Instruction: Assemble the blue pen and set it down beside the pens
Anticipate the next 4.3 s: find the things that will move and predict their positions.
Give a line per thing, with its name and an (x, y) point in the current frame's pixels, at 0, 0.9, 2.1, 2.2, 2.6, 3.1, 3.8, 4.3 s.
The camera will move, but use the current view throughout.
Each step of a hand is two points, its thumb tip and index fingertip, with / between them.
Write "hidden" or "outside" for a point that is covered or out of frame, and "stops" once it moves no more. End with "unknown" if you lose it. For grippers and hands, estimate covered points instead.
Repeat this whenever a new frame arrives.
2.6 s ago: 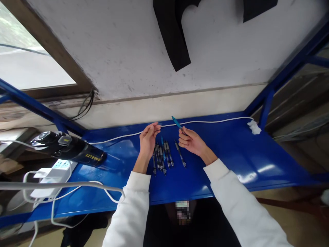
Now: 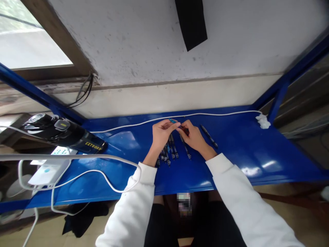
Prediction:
blue pen: (176, 123) (164, 117) (163, 117) (164, 117) (170, 121) (159, 118) (166, 120) (175, 125)
left hand: (181, 124)/(177, 125) (166, 116)/(166, 117) (162, 115)/(163, 114) (164, 116)/(165, 113) (176, 122)/(175, 118) (165, 117)/(163, 116) (172, 120)/(169, 117) (181, 126)/(178, 123)

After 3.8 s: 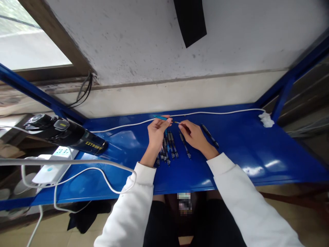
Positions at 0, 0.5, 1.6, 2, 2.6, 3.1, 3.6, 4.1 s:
blue pen: (166, 119) (174, 124) stops
left hand: (171, 119)/(169, 116) (180, 125)/(177, 122) (181, 126)/(182, 125) (182, 126)/(178, 125) (180, 125)/(179, 124) stops

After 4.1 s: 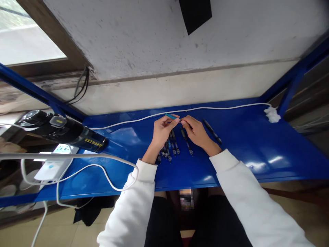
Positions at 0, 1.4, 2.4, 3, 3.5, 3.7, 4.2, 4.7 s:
blue pen: (176, 119) (190, 114) (211, 122) (211, 121) (211, 122) (210, 120) (211, 122) (204, 123)
left hand: (181, 119)/(179, 118) (174, 115)/(177, 111) (141, 109)/(157, 110) (140, 109)/(157, 110) (141, 109)/(158, 110) (141, 109)/(157, 111) (165, 122)/(163, 123) (168, 127)/(164, 124)
right hand: (182, 123)/(180, 126) (193, 112)/(196, 115) (224, 109)/(220, 122) (227, 106)/(220, 121) (225, 107)/(221, 121) (218, 105)/(221, 119) (208, 124)/(204, 119) (208, 130)/(200, 124)

